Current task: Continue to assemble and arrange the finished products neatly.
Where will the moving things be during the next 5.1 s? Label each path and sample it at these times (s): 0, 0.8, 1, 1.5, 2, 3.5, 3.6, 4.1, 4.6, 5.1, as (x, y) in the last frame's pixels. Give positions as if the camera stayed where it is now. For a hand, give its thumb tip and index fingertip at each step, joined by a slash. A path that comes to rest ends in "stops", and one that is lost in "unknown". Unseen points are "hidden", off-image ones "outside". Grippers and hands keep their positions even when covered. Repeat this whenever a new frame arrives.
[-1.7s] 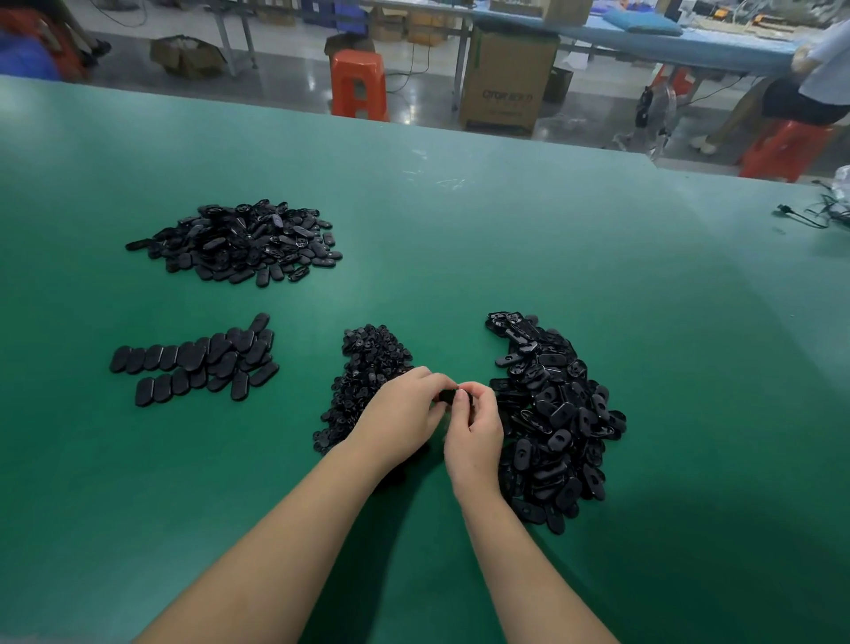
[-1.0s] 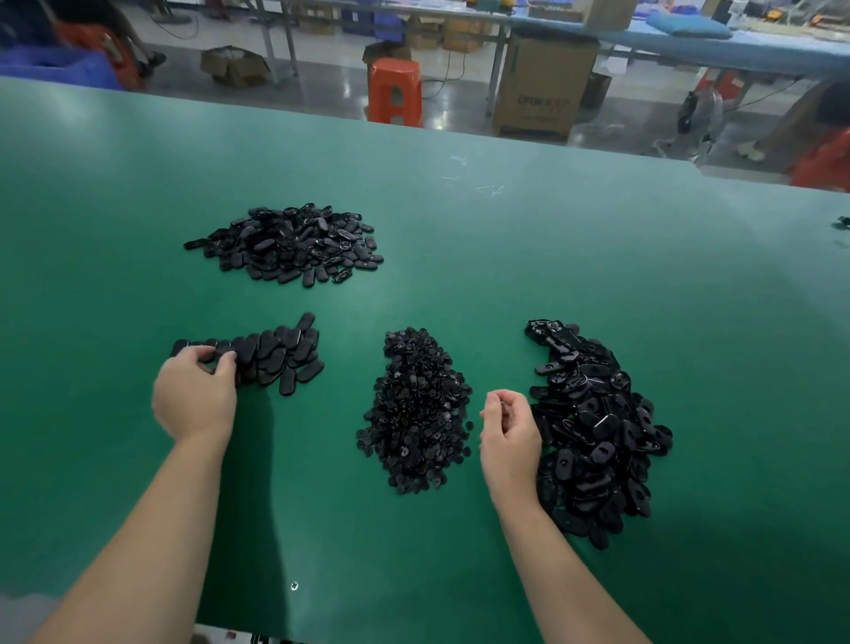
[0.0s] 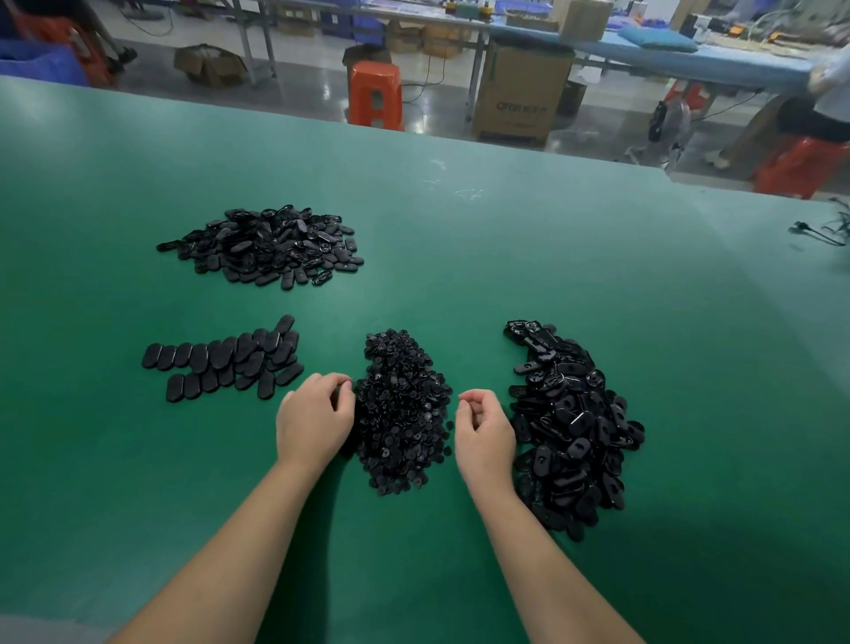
left hand: (343, 384)/(349, 384) (334, 392)/(355, 379) (334, 394)/(357, 380) (343, 387)/(354, 377) (344, 382)/(347, 380) (414, 376)/(413, 381) (441, 380)/(444, 384) (459, 387)/(460, 394) (457, 382)/(457, 387) (468, 398)/(461, 395)
right hand: (464, 404)/(456, 405) (484, 387)/(484, 386) (481, 384)/(470, 374) (482, 391)/(474, 381) (467, 399)/(473, 394) (472, 403)/(466, 395) stops

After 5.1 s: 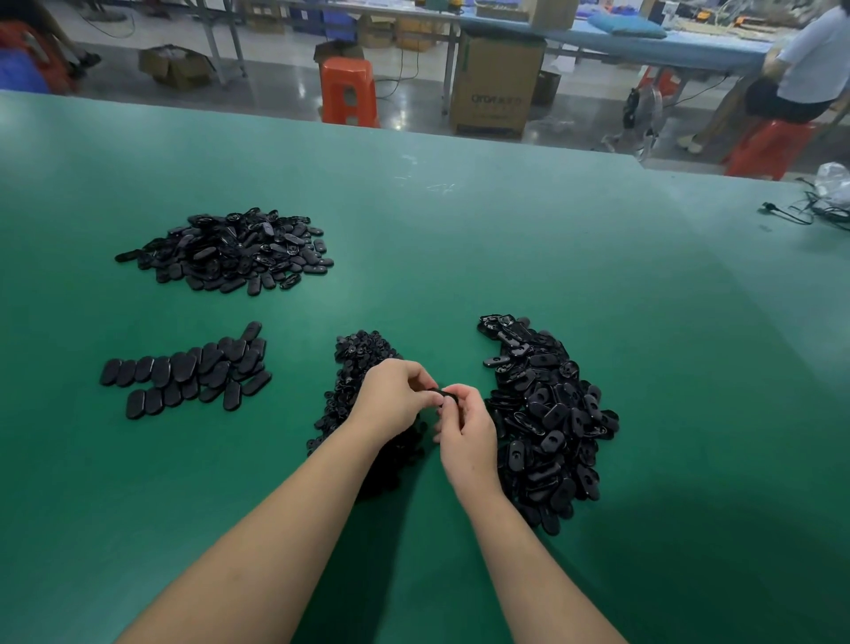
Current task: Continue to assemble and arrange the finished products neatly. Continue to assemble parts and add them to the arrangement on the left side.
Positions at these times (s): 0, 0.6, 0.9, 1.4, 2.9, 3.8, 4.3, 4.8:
black oval plastic shell: (445, 394) (446, 397) (449, 396) (443, 399) (188, 374) stops
black oval plastic shell: hidden hidden hidden hidden hidden hidden (453, 350) (446, 386)
left hand: (440, 398)/(433, 394) (435, 397)/(433, 399) (439, 397)/(435, 398) (429, 398)/(438, 386) (299, 387)/(308, 393) (295, 396)/(312, 388) (299, 410)/(326, 393) (309, 398)/(314, 394)
right hand: (447, 401)/(440, 396) (449, 401)/(441, 398) (449, 400)/(443, 397) (447, 399)/(444, 398) (436, 402)/(430, 412) (509, 361)/(501, 364) (458, 338)/(459, 343) (459, 390)/(451, 379)

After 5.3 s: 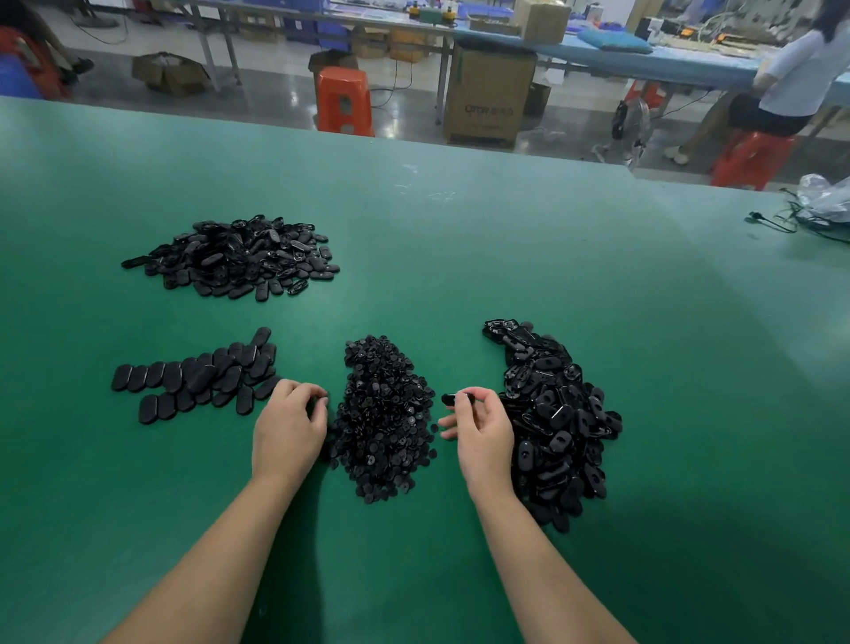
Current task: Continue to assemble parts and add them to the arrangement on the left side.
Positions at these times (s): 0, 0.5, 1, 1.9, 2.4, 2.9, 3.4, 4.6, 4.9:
black oval plastic shell: (454, 400) (462, 403) (475, 402) (453, 397) stops
left hand: (320, 399)/(321, 398) (300, 389)/(306, 394) (300, 394)/(308, 387) (437, 399)/(443, 392) (445, 391)/(454, 393) (455, 402)/(450, 399) (447, 402)/(451, 401) (450, 396)/(452, 398) (443, 397)/(451, 393)

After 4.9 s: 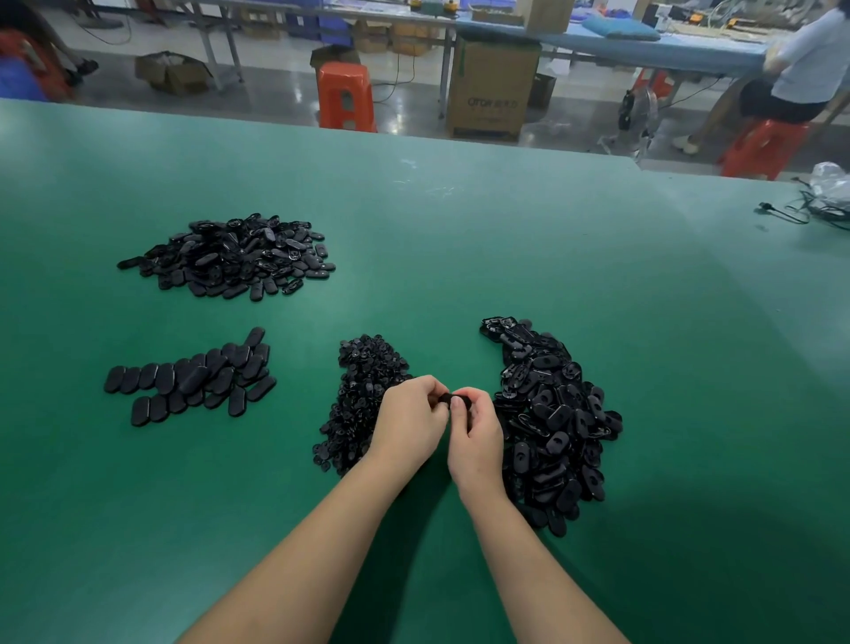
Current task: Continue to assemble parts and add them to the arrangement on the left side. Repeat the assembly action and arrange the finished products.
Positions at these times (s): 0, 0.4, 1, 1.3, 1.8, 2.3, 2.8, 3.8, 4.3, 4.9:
black oval plastic shell: (453, 398) (404, 383) (213, 368) (212, 375) stops
black oval plastic shell: hidden hidden hidden hidden hidden hidden (481, 396) (453, 394) (455, 403) (450, 404)
left hand: (437, 398)/(445, 394) (399, 388)/(393, 376) (220, 370)/(209, 361) (324, 401)/(333, 402) (326, 414)/(336, 407) (325, 407)/(328, 407) (322, 407)/(328, 408) (317, 411)/(335, 405) (319, 404)/(325, 400) (366, 366)/(377, 360)
right hand: (457, 400)/(453, 400) (459, 395)/(451, 393) (446, 395)/(441, 404) (445, 400)/(436, 410) (490, 394)/(491, 388) (497, 390)/(487, 386) (478, 383)/(481, 383) (455, 396)/(453, 384) (467, 410)/(454, 395) (454, 411)/(445, 398)

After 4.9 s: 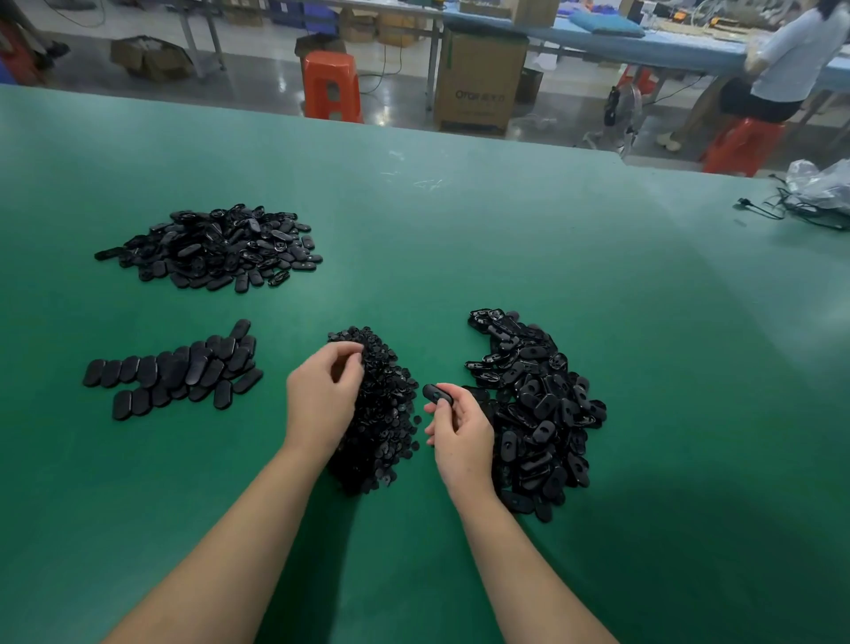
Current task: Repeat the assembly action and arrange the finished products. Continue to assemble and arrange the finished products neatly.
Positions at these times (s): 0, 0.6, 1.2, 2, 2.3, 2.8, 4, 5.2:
black oval plastic shell: (438, 394) (436, 394) (440, 394) (444, 395) (446, 395) (447, 394) (209, 371) (209, 371)
left hand: (355, 357)/(365, 351) (414, 388)/(420, 382) (429, 393)/(434, 391) (439, 397)/(439, 393) (439, 396)/(441, 394) (444, 394)/(441, 399) (218, 373)/(201, 357) (301, 392)/(310, 379)
right hand: (442, 402)/(434, 388) (446, 402)/(435, 389) (446, 402)/(434, 391) (450, 399)/(442, 397) (453, 398)/(443, 397) (452, 397)/(444, 396) (442, 394)/(435, 399) (466, 387)/(469, 390)

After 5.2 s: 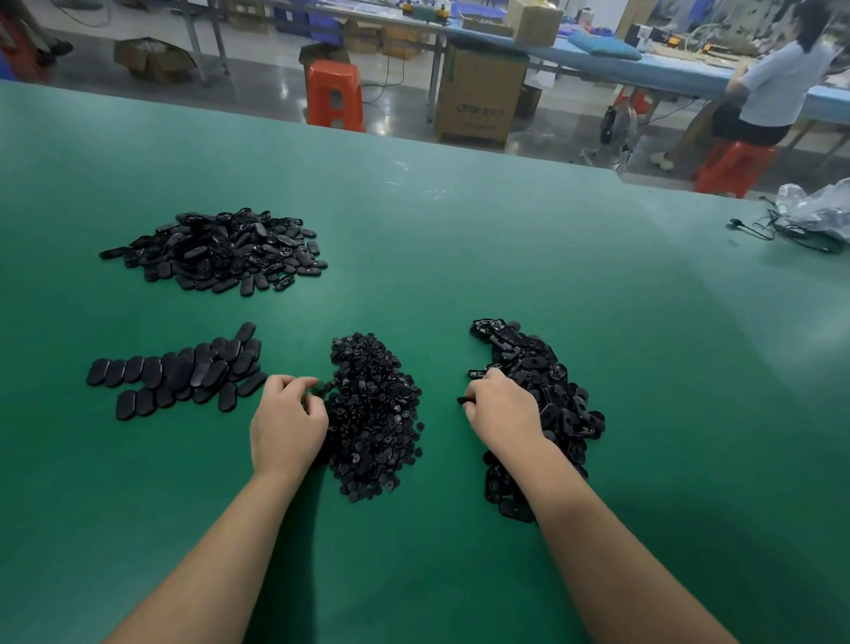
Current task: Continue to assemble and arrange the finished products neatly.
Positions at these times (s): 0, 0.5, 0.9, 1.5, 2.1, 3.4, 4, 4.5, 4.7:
black oval plastic shell: (466, 400) (439, 401) (451, 401) (450, 401) (447, 403) (457, 406) (462, 405) (446, 404) (445, 402)
small black plastic button: hidden hidden hidden hidden (311, 384) hidden hidden (380, 378) (431, 395)
left hand: (306, 396)/(315, 384) (309, 400)/(323, 386) (312, 394)/(318, 389) (318, 389)/(320, 386) (301, 382)/(307, 387) (302, 389)/(310, 380) (302, 391)/(311, 379) (379, 381)/(382, 376) (425, 395)/(434, 395)
right hand: (469, 395)/(472, 398) (449, 404)/(444, 394) (453, 402)/(454, 385) (459, 399)/(460, 389) (462, 399)/(454, 386) (455, 406)/(457, 402) (457, 405)/(452, 398) (461, 403)/(460, 389) (460, 404)/(451, 398)

